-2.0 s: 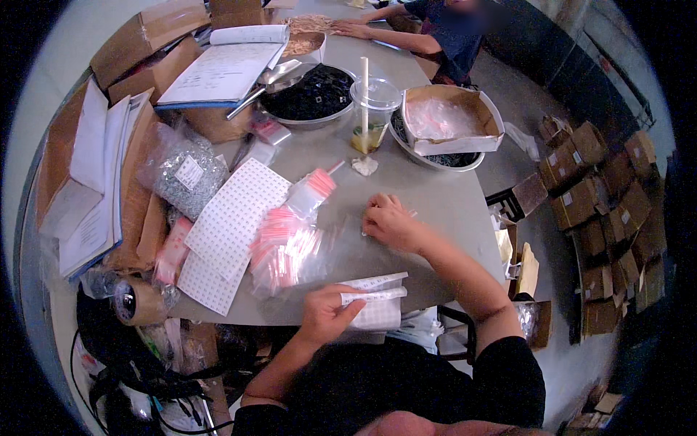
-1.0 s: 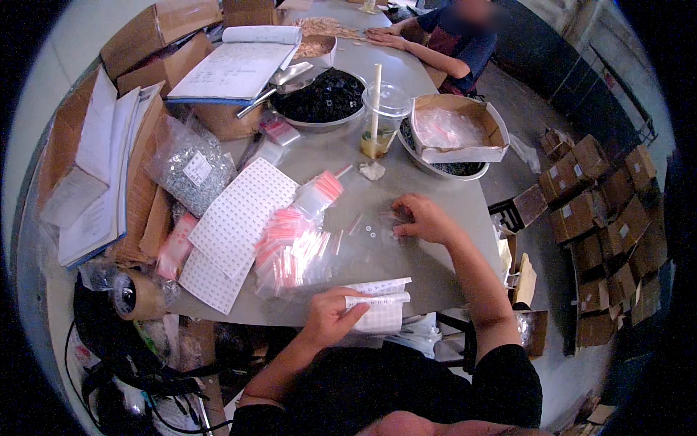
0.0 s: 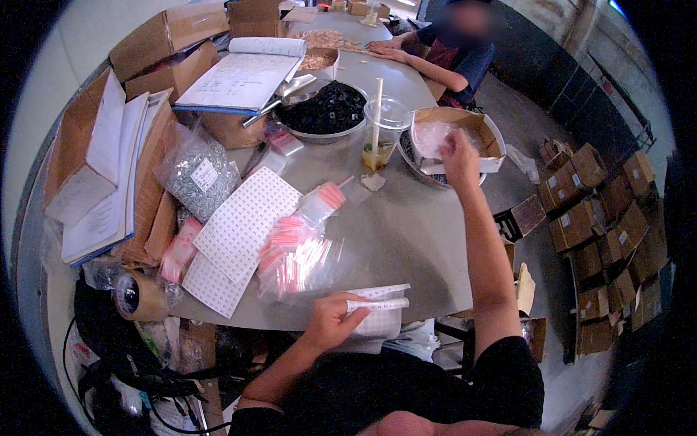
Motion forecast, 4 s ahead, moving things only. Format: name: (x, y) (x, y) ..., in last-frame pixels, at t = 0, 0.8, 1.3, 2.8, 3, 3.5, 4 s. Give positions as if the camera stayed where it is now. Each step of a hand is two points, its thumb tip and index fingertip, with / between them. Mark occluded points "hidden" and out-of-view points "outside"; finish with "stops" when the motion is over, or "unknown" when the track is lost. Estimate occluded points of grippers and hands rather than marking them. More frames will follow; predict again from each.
white sheet of round number stickers: (380, 291) (364, 292) (365, 293) (382, 295) (384, 297) (384, 296) (380, 291)
left hand: (366, 310)/(350, 318) (364, 310)/(364, 302) (365, 308)/(363, 303) (370, 313)/(357, 318) stops
right hand: (441, 149)/(449, 141) (380, 304)/(380, 294) (383, 305)/(384, 296) (357, 245)/(352, 229) (366, 242)/(363, 226) (360, 240)/(361, 230) (352, 249)/(356, 238)

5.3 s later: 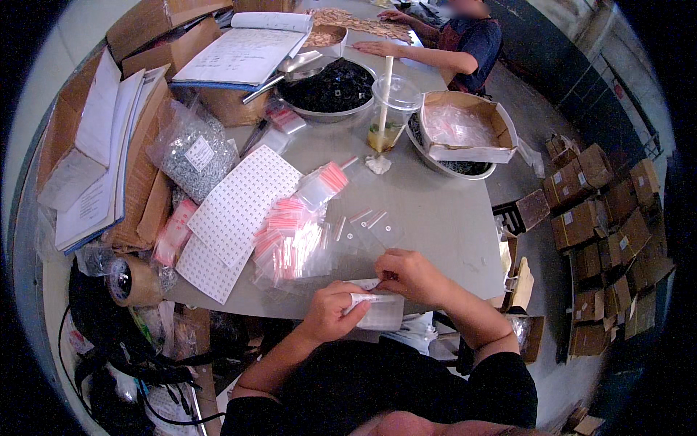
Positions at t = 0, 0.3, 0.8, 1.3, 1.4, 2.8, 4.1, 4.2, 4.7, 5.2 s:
white sheet of round number stickers: (367, 284) (381, 282) (382, 281) (381, 280) (381, 281) (380, 280) (356, 278) (357, 278) (381, 282) (383, 284)
bunch of small clear zip bags: (367, 230) (367, 230) (373, 226) (366, 226) (366, 226) (380, 212) hidden hidden hidden hidden
left hand: (368, 305)/(362, 304) (366, 302)/(358, 304) (367, 301)/(357, 304) (366, 301)/(358, 303) (366, 301)/(359, 302) (365, 301)/(350, 308) (357, 296)/(354, 301) (356, 296)/(358, 298) (360, 301)/(364, 300) (364, 304)/(366, 304)
right hand: (383, 285)/(385, 275) (398, 264)/(401, 256) (392, 227)/(392, 212) (377, 247)/(377, 235) (379, 266)/(379, 255) (385, 212)/(386, 201) (371, 298)/(367, 292) (373, 291)/(372, 286) (346, 223)/(343, 209) (342, 233)/(342, 222)

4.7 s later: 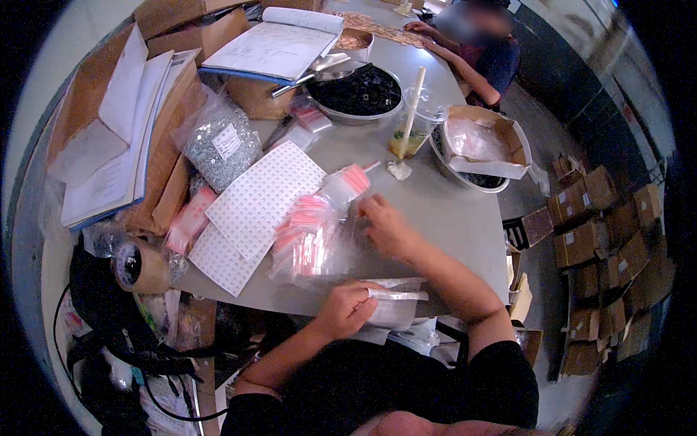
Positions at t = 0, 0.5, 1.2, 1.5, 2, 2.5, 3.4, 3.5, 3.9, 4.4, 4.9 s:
white sheet of round number stickers: (393, 307) (394, 309) (394, 309) (392, 317) (380, 321) (387, 316) (391, 317) stops
white sheet of round number stickers: (396, 284) (398, 286) (398, 284) (386, 296) (395, 307) (401, 309) (401, 293) stops
bunch of small clear zip bags: (353, 227) (346, 228) (373, 230) (373, 230) (373, 230) (373, 230) (373, 230) (373, 230) (382, 221) (368, 230) (374, 228)
left hand: (375, 302)/(377, 301) (378, 305)/(379, 305) (376, 306)/(381, 302) (369, 310)/(378, 306) (349, 301)/(370, 306) (353, 300)/(371, 302) (361, 305)/(380, 304) stops
right hand: (365, 225)/(362, 211) (360, 234)/(360, 223) (368, 256)/(368, 243) (385, 294)/(378, 281) (384, 292)/(376, 281) (385, 299)/(381, 288) (405, 225)/(403, 217) (398, 226)/(395, 216) (401, 211)/(401, 197) (377, 238)/(380, 227) (379, 233)/(389, 210)

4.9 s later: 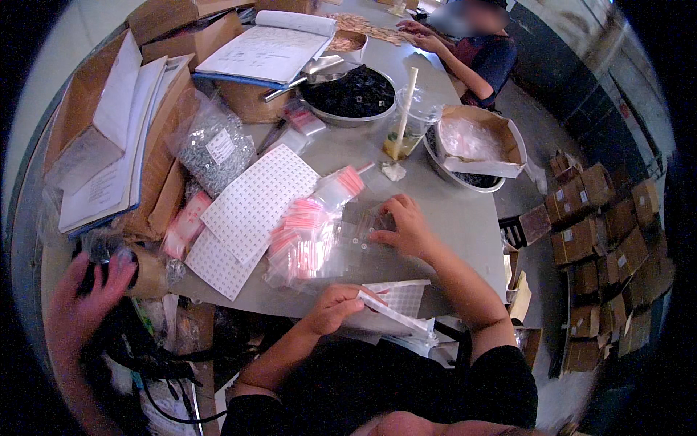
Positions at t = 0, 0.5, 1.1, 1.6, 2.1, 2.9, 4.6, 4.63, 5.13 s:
white sheet of round number stickers: (390, 317) (391, 319) (389, 316) (385, 325) (367, 329) (380, 321) (391, 325) (391, 326) (383, 340)
white sheet of round number stickers: (400, 298) (395, 296) (397, 295) (397, 313) (392, 320) hidden (401, 302) (402, 303) (401, 328)
left hand: (360, 306)/(376, 305) (360, 307)/(377, 307) (359, 309)/(375, 307) (355, 317)/(374, 317) (336, 305)/(359, 315) (365, 307)/(372, 301) (365, 318)/(381, 310) (365, 318)/(381, 311) (361, 337)/(382, 332)
right hand: (375, 235)/(384, 212) (367, 250)/(362, 233) (403, 243)/(398, 228) (375, 295)/(365, 284) (384, 306)/(371, 296) (372, 300)/(373, 287) (477, 148)/(487, 146) (473, 150)/(483, 147) (304, 301)/(275, 291)

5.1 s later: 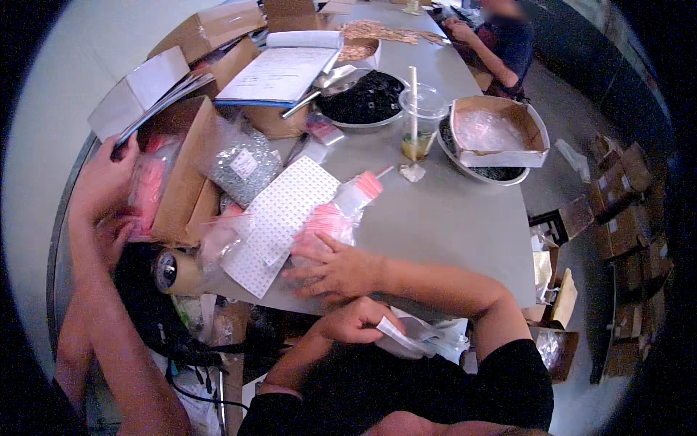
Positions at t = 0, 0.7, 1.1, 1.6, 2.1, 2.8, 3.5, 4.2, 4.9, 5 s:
white sheet of round number stickers: (399, 341) (394, 315) (380, 356) (425, 290) (428, 342) (431, 322) (422, 325) (450, 342) (452, 356) (450, 355)
white sheet of round number stickers: (417, 329) (410, 298) (377, 285) (403, 250) (409, 279) (415, 276) (371, 225) (409, 296) (413, 285) (411, 287)
bunch of small clear zip bags: (308, 265) (397, 246) (436, 241) stops
left hand: (377, 336)/(398, 332) (373, 305)/(381, 302) (347, 262)/(356, 260) (370, 282)/(381, 270) (392, 303)/(366, 271) (403, 311)/(402, 289) (340, 244)/(336, 226) (400, 302)/(397, 291) (398, 314)/(396, 295) (401, 314)/(400, 292)
right hand: (327, 301)/(299, 291) (409, 255)/(399, 232) (390, 335)/(380, 288) (438, 292)/(453, 269) (437, 309)/(437, 280) (439, 308)/(433, 284) (442, 301)/(441, 294) (466, 328)/(453, 303) (466, 344)/(439, 292) (465, 343)/(438, 293)

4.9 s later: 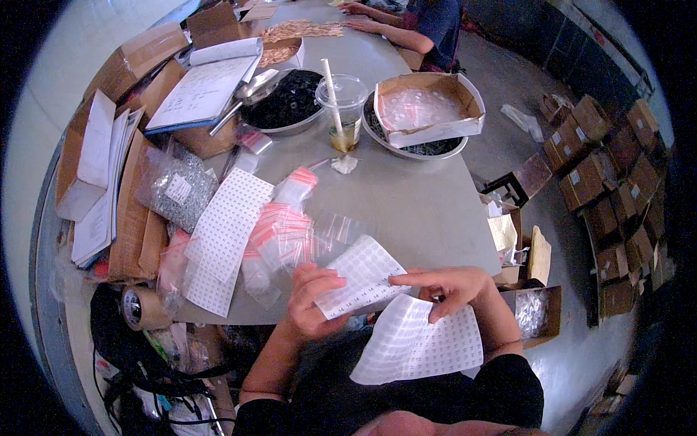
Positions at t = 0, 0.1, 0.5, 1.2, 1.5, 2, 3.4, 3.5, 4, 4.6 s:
white sheet of round number stickers: (419, 341) (417, 340) (424, 344) (411, 330) (416, 260) (385, 264) (367, 285) (366, 285) (364, 276) (366, 278)
white sheet of round number stickers: (360, 277) (359, 280) (370, 285) (359, 288) (339, 289) (382, 312) (370, 313) stops
bunch of small clear zip bags: (346, 230) (346, 230) (346, 230) (346, 230) (346, 230) (346, 230) (346, 230) (346, 230) (346, 230) (337, 217)
left hand: (353, 309)/(345, 290) (355, 308)/(347, 287) (360, 313)/(359, 293) (353, 297)/(346, 290) (327, 290)/(323, 281) (370, 317)/(369, 306) (360, 310)/(361, 299) (359, 309)/(361, 298) (358, 303)/(357, 291) (361, 303)/(360, 292)
right hand: (431, 326)/(391, 279) (430, 325)/(389, 280) (435, 327)/(394, 290) (426, 318)/(398, 290) (438, 263)/(433, 238) (405, 291)/(400, 262) (393, 283)/(389, 271) (392, 282)/(389, 271) (382, 245)/(378, 237) (377, 209)/(376, 195)

